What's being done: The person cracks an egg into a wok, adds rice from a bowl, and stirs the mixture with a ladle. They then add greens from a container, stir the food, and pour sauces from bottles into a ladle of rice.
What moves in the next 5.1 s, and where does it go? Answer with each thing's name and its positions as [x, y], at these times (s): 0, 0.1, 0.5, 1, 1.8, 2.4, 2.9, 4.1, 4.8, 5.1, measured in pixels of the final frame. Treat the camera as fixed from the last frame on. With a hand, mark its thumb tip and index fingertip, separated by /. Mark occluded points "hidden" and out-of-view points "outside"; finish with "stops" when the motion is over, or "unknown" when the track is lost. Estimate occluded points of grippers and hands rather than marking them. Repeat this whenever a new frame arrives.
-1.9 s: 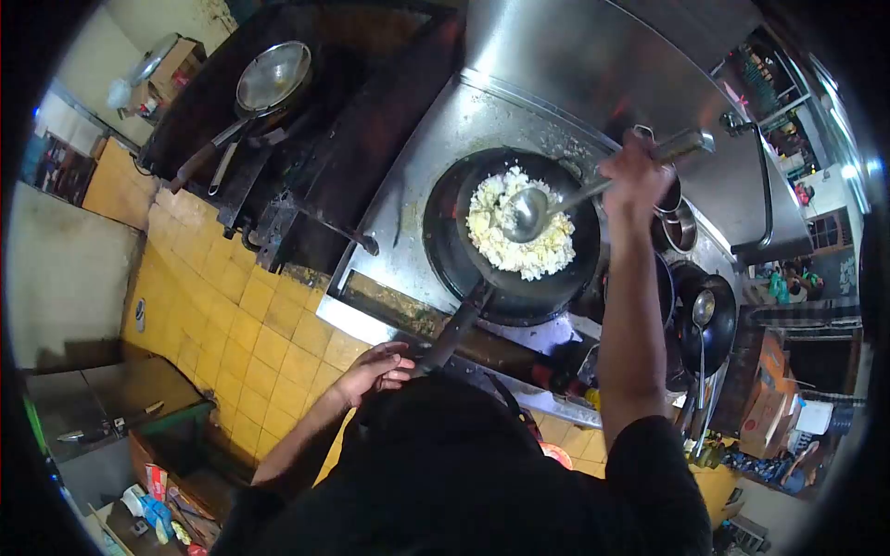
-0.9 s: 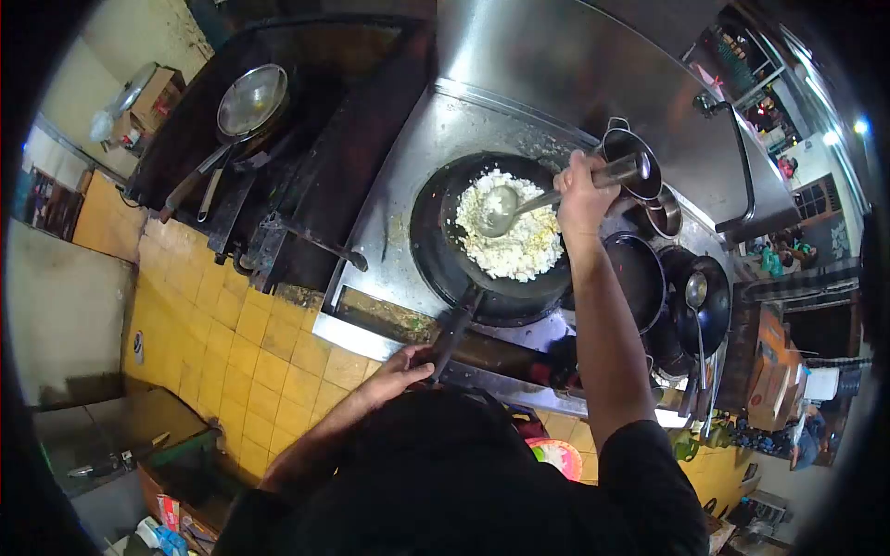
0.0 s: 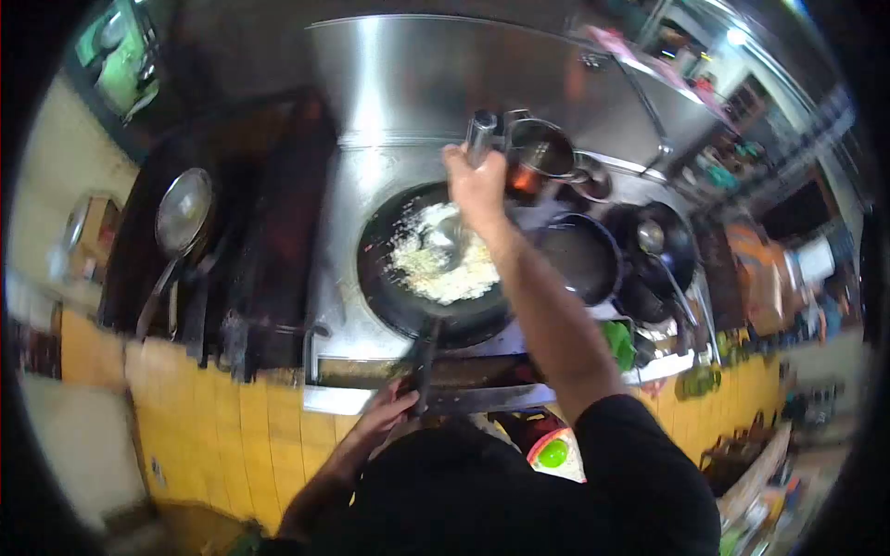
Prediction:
black wok with long handle: [442, 259] [442, 259] [455, 267] [429, 273] [429, 262] [431, 258] [431, 258] [431, 258] [431, 258] [454, 256]
long steel ladle: [459, 195] [493, 196] [452, 360] [438, 373] [540, 239] [468, 205] [501, 230] [456, 224] [494, 257] [498, 241]
left hand: [414, 390]/[417, 375] [416, 382]/[421, 368] [422, 372]/[437, 378] [426, 391]/[428, 395] [436, 391]/[440, 380] [389, 452]/[389, 438] unknown
right hand: [456, 150]/[460, 165] [484, 153]/[489, 163] [436, 438]/[427, 429] [427, 444]/[437, 431] [569, 224]/[576, 233] [472, 152]/[479, 154] [518, 189]/[523, 201] [461, 171]/[470, 179] [505, 220]/[508, 231] [493, 217]/[494, 230]

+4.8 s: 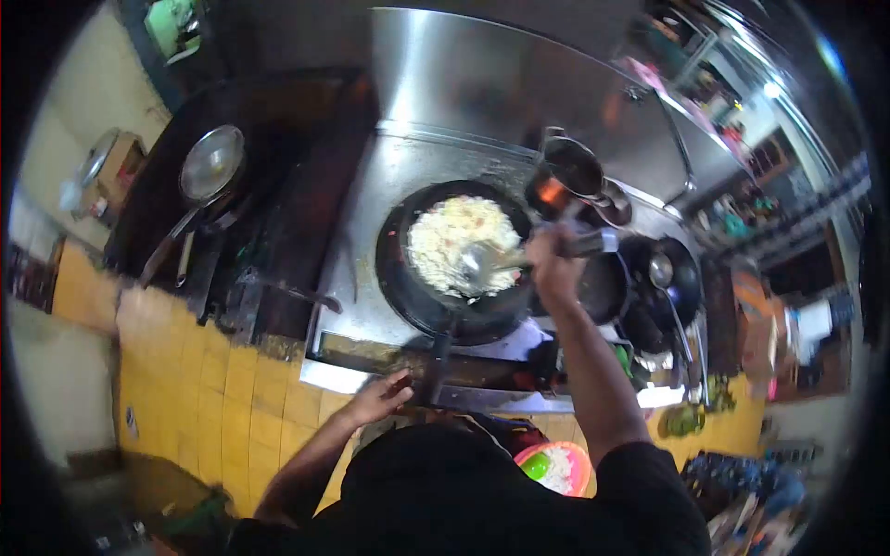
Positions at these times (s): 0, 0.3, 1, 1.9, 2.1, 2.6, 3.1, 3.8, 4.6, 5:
black wok with long handle: [463, 249] [482, 252] [462, 287] [467, 255] [471, 250] [463, 246] stops
long steel ladle: [526, 257] [530, 243] [459, 396] [577, 263] [533, 228] [514, 216] [563, 238] [524, 212] [536, 234] [504, 219]
left hand: [407, 390]/[410, 380] [448, 364]/[452, 366] [432, 394]/[438, 399] [444, 374]/[446, 374] [440, 373]/[446, 370] [358, 425]/[361, 423] [360, 448]/[365, 442] [361, 531]/[360, 526] [366, 539]/[364, 534] [371, 548]/[369, 543]
right hand: [542, 224]/[543, 235] [529, 221]/[528, 233] [427, 470]/[439, 456] [605, 250]/[611, 265] [558, 186]/[564, 197] [509, 169]/[526, 181] [563, 193]/[574, 206] [542, 157]/[547, 168] [564, 184]/[570, 203] [513, 174]/[520, 184]

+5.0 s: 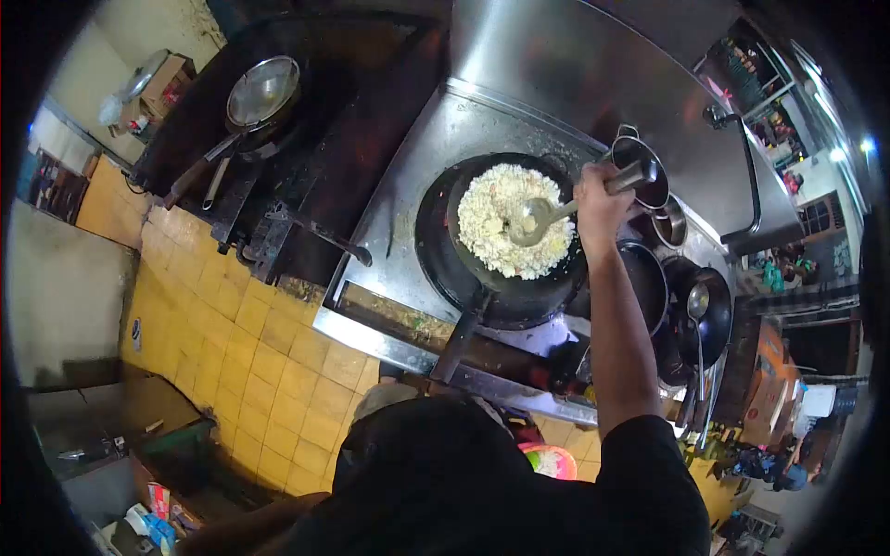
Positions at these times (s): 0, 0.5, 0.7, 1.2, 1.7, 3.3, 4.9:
long steel ladle: [567, 208] [564, 204] [580, 214] [584, 207] [583, 252] [486, 322] [598, 228]
left hand: [343, 515]/[342, 508] [340, 514]/[338, 507] [338, 512]/[337, 505] [331, 498]/[329, 491] [329, 474]/[326, 467] [465, 362]/[465, 371] [404, 355]/[410, 361]
right hand: [587, 163]/[593, 176] [593, 162]/[603, 174] [632, 171]/[638, 180] [620, 161]/[627, 178] [616, 205]/[626, 220] [446, 391]/[453, 380] [659, 203]/[661, 211]

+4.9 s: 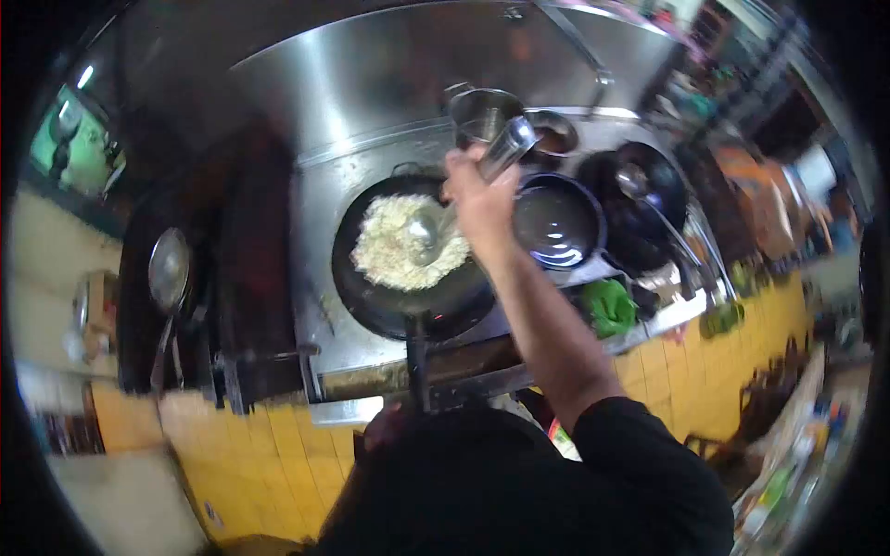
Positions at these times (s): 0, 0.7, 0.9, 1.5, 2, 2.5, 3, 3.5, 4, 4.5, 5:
long steel ladle: [459, 202] [449, 304] stops
handful of leafy greens: hidden outside outside outside outside outside outside outside outside outside [635, 420]
left hand: [395, 405]/[405, 406] [411, 455]/[409, 452] [443, 455]/[441, 453] [543, 511]/[543, 501] [662, 501]/[658, 497] [672, 505]/[670, 500] [657, 526]/[656, 523] [648, 521]/[647, 518] [629, 526]/[627, 521] [499, 542]/[495, 538] [435, 550]/[440, 549]
right hand: [445, 157]/[456, 161] [500, 516]/[498, 519] outside outside outside outside outside outside outside outside [657, 470]/[659, 444]

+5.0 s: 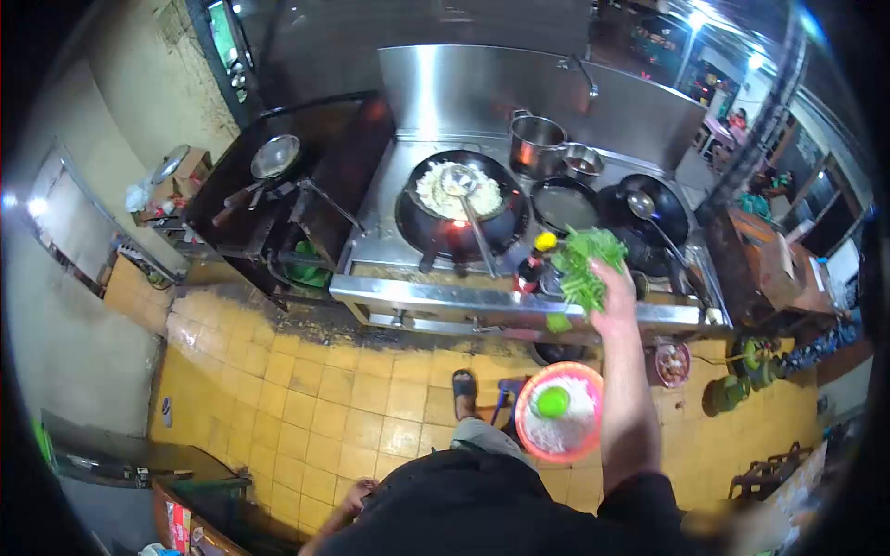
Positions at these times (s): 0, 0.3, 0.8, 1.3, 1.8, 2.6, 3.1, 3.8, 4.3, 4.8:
long steel ladle: [473, 218] [473, 218] [470, 220] [469, 203] [466, 214] [466, 220] [485, 196] [470, 212] [469, 215] [456, 212]
handful of leafy greens: [587, 265] [477, 167] [453, 179] [453, 179] [447, 192] [430, 192] [435, 191] [433, 175] [415, 182] [410, 184]
left hand: [366, 472]/[371, 474] [376, 466]/[375, 463] [400, 267]/[405, 270] [443, 239]/[445, 245] [439, 240]/[436, 245] [411, 248]/[407, 256] [423, 251]/[425, 253] [434, 239]/[434, 243] [421, 229]/[418, 233] [418, 230]/[413, 234]
right hand: [594, 260]/[594, 241] [469, 144]/[482, 141] [479, 236]/[478, 239] [477, 248]/[484, 219] [484, 253]/[486, 229] [499, 261]/[494, 232] [511, 237]/[512, 217] [491, 237]/[487, 226] [504, 256]/[495, 226] [487, 260]/[482, 234]

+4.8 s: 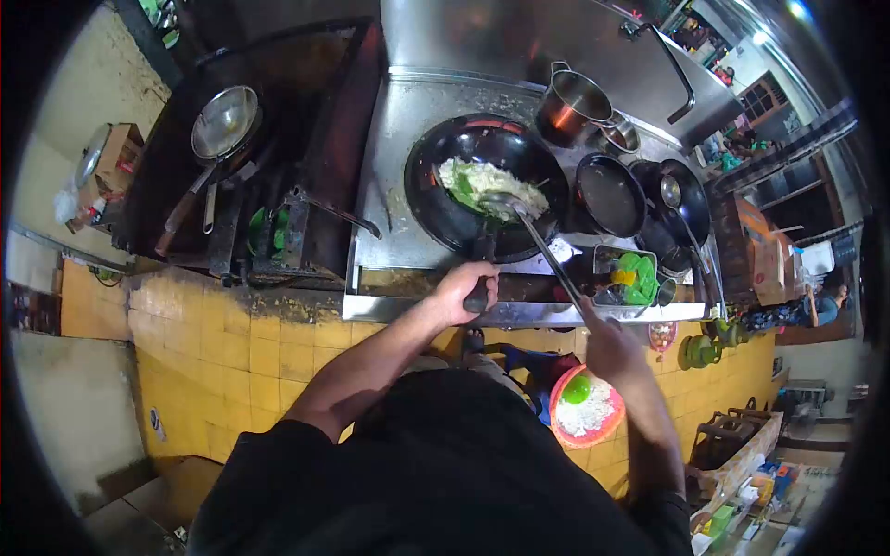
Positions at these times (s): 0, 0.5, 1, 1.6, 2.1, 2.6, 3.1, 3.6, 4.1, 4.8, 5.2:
long steel ladle: [542, 247] [581, 224] [605, 120] [554, 102] [563, 104] [551, 107] [557, 134] [587, 131] [573, 132] [570, 121] [542, 123]
handful of leafy greens: [473, 195] [491, 178] [515, 149] stops
left hand: [492, 271]/[486, 277] [491, 273]/[493, 270] [404, 310]/[409, 305] [414, 435]/[407, 432] [397, 404]/[395, 403] [394, 410]/[390, 406] [387, 398]/[387, 395] [388, 379]/[382, 375] [386, 380]/[380, 381] [389, 400]/[385, 399] [396, 395]/[394, 397]
right hand: [601, 341]/[591, 300] [635, 276]/[629, 260] [630, 79]/[630, 96] [556, 59]/[563, 71] [561, 66]/[566, 75] [543, 62]/[555, 75] [557, 97]/[564, 104] [578, 94]/[581, 105] [576, 90]/[582, 102] [569, 82]/[572, 86] [550, 79]/[560, 85]

